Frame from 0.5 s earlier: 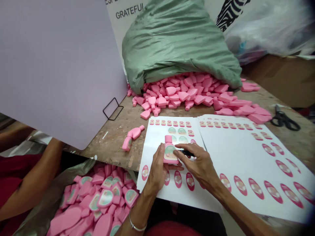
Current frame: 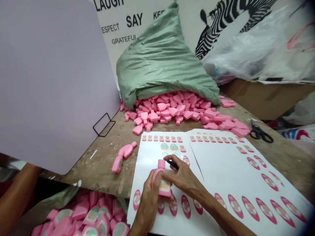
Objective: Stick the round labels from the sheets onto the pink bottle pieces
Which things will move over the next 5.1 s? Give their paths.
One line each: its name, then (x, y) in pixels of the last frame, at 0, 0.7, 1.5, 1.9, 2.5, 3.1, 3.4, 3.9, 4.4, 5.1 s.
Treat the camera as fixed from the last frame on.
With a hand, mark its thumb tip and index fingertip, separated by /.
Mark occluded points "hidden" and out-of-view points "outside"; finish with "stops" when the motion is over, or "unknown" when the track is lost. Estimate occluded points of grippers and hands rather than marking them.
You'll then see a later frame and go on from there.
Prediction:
pink plastic bottle: (162, 182) (109, 146) (126, 131) stops
pink plastic bottle: hidden (175, 126) (170, 169) (170, 169) (170, 169) (169, 169) (168, 173) (107, 158) (100, 153) (100, 153)
pink plastic bottle: hidden hidden (179, 127) (179, 127) (179, 127) (179, 127) (179, 127) (180, 124) (163, 161) (173, 159)
small black blade tool: (172, 163) (185, 127) (187, 164) (186, 164) (189, 166) (185, 166) (178, 159) (184, 122) (184, 159) (187, 155)
round green label: hidden (178, 169) (178, 169) (178, 170) (172, 170) (169, 170) (170, 175) (104, 158) (99, 152) (99, 152)
left hand: (163, 175)/(166, 174) (145, 157)/(142, 144) (175, 163)/(175, 165) (174, 163)/(175, 164) (160, 159)/(174, 161) (175, 170)/(174, 163) (178, 176)/(175, 168) (124, 160)/(115, 151) (166, 156)/(166, 157) (176, 154)/(175, 157)
right hand: (162, 169)/(163, 160) (182, 130)/(185, 131) (186, 163)/(187, 166) (181, 164)/(185, 165) (176, 164)/(174, 162) (175, 165)/(177, 157) (170, 164)/(170, 152) (177, 125)/(184, 123) (177, 160)/(177, 157) (183, 154)/(185, 156)

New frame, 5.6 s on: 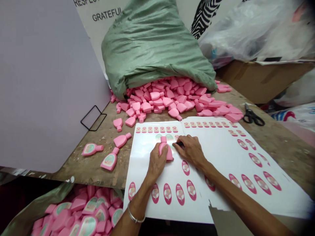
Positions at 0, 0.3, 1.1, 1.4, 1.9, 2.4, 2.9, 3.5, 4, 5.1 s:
pink plastic bottle: (165, 150) (165, 150) (162, 152) (162, 156) (162, 156) (157, 165) (120, 154) (121, 167) stops
pink plastic bottle: hidden hidden hidden hidden hidden (172, 113) (173, 110) (151, 154) stops
pink plastic bottle: (110, 160) (110, 160) (110, 160) (110, 160) (110, 160) (110, 160) (93, 155) stops
small black blade tool: (180, 144) (184, 140) (191, 147) (183, 154) (181, 154) (171, 143) (183, 112) (170, 142) (169, 144) (176, 150)
round green label: hidden (172, 146) (174, 145) (165, 154) (165, 154) (159, 165) hidden hidden hidden hidden
left hand: (168, 145)/(168, 147) (168, 145)/(168, 147) (154, 143)/(166, 146) (150, 146)/(167, 147) (150, 146)/(167, 148) (162, 163)/(164, 159) (127, 148)/(119, 139) (156, 149)/(157, 150) (159, 148)/(157, 148) (140, 145)/(155, 145)
right hand: (176, 144)/(178, 145) (177, 141)/(180, 141) (180, 144)/(180, 142) (169, 153)/(168, 149) (167, 153)/(167, 149) (163, 147)/(164, 136) (179, 118)/(181, 116) (169, 142)/(169, 144) (165, 145)/(168, 146) (162, 149)/(162, 146)

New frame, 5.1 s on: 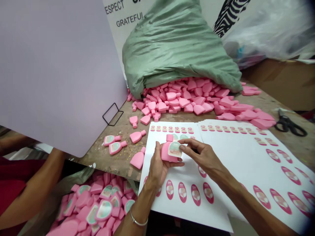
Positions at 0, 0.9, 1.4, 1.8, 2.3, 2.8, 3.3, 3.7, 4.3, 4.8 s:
pink plastic bottle: (169, 150) (169, 149) (164, 158) (118, 149) (114, 149) stops
pink plastic bottle: hidden hidden hidden (199, 108) (169, 145) (169, 140) (169, 140) (169, 140) (172, 143) (173, 143)
small black blade tool: (194, 149) (189, 150) (188, 139) (202, 108) (186, 147) (183, 135) (180, 136) (183, 136) (193, 144) (192, 145)
round green label: (175, 149) (171, 150) (164, 159) hidden hidden hidden hidden hidden hidden hidden
round green label: (174, 136) (174, 136) (174, 136) (174, 136) (174, 136) (174, 136) (174, 136) (174, 135) (175, 143) (173, 144)
left hand: (157, 141)/(172, 142) (175, 149)/(176, 145) (168, 156)/(170, 154) (134, 143)/(127, 138) (171, 141)/(171, 142) (172, 133)/(171, 136) (171, 133)/(171, 137) (170, 133)/(170, 137) (163, 134)/(177, 138) (162, 135)/(176, 137)
right hand: (180, 146)/(179, 144) (178, 149)/(179, 143) (177, 140)/(180, 134) (197, 111)/(204, 107) (179, 145)/(179, 144) (182, 135)/(182, 136) (178, 135)/(181, 136) (176, 135)/(182, 136) (180, 142)/(178, 141) (179, 143)/(178, 141)

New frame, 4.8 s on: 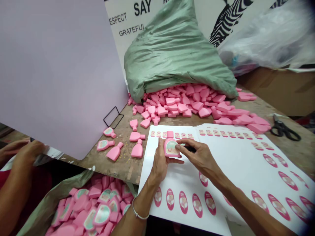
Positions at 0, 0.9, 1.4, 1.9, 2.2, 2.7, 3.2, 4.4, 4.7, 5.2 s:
pink plastic bottle: (171, 146) (154, 152) (129, 138) (127, 142) stops
pink plastic bottle: hidden hidden (207, 109) (175, 144) (183, 145) stops
small black blade tool: (190, 148) (195, 129) (209, 112) (205, 142) (195, 141) (195, 142) (194, 141) (193, 139) (196, 139) (209, 138)
round green label: (172, 147) (155, 149) hidden hidden hidden hidden hidden hidden hidden hidden
round green label: (186, 143) (186, 143) (186, 143) (186, 143) (186, 143) (186, 143) (186, 143) (187, 143) (188, 142) (193, 135)
left hand: (161, 138)/(175, 140) (162, 146)/(162, 147) (133, 135)/(127, 132) (178, 141)/(178, 142) (188, 139)/(185, 142) (185, 140)/(183, 142) (184, 140)/(183, 142) (185, 140)/(183, 142) (184, 139)/(182, 142) (179, 136)/(182, 140)
right hand: (177, 146)/(177, 144) (186, 131)/(189, 128) (203, 114)/(210, 113) (195, 142)/(193, 142) (193, 141)/(192, 142) (193, 141)/(193, 143) (191, 141)/(192, 142) (188, 140)/(192, 142) (192, 139)/(195, 140) (197, 135)/(202, 140)

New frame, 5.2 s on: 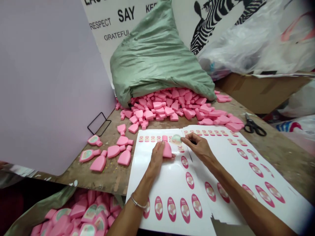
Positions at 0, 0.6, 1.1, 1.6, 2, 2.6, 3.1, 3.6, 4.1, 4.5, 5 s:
pink plastic bottle: (166, 148) (163, 153) (163, 152) (162, 152) (164, 159) (151, 160) (98, 176) (97, 181) stops
pink plastic bottle: hidden hidden hidden hidden hidden hidden hidden (171, 118) (160, 149) (147, 163) (141, 164)
small black blade tool: (191, 140) (182, 152) (181, 151) (180, 151) (174, 144) (179, 129) (179, 117) (175, 130) (167, 154) (197, 165) (209, 164)
white sticker sheet: (166, 180) (166, 180) (166, 180) (166, 180) (166, 180) (166, 180) (166, 180) (166, 180) (166, 180) (166, 180) (174, 176)
round green label: (177, 139) (164, 154) (163, 154) (162, 153) (164, 161) (151, 161) (98, 176) (96, 181) stops
left hand: (164, 140)/(168, 144) (153, 143)/(168, 145) (152, 142)/(167, 146) (167, 155)/(166, 148) (169, 162)/(169, 154) (156, 165)/(157, 155) (122, 153)/(116, 145) (151, 158)/(153, 159) (157, 142)/(164, 148) (147, 157)/(150, 160) (145, 159)/(146, 159)
right hand: (181, 138)/(186, 142) (170, 152)/(169, 149) (169, 152)/(168, 149) (169, 150)/(170, 145) (164, 149)/(167, 139) (169, 131)/(173, 127) (176, 120)/(180, 120) (168, 120)/(173, 115) (168, 148)/(165, 140) (189, 165)/(200, 174) (204, 161)/(202, 167)

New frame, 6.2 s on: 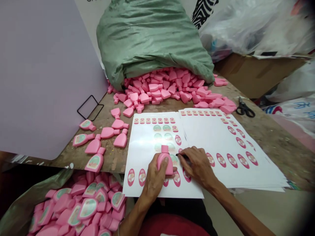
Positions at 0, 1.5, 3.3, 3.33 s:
round green label: (174, 159) (166, 160) stops
left hand: (168, 156)/(169, 158) (153, 149)/(168, 150) unknown
right hand: (182, 156)/(182, 157) (173, 156)/(171, 154) (174, 158)/(174, 151) (175, 159)/(174, 151)

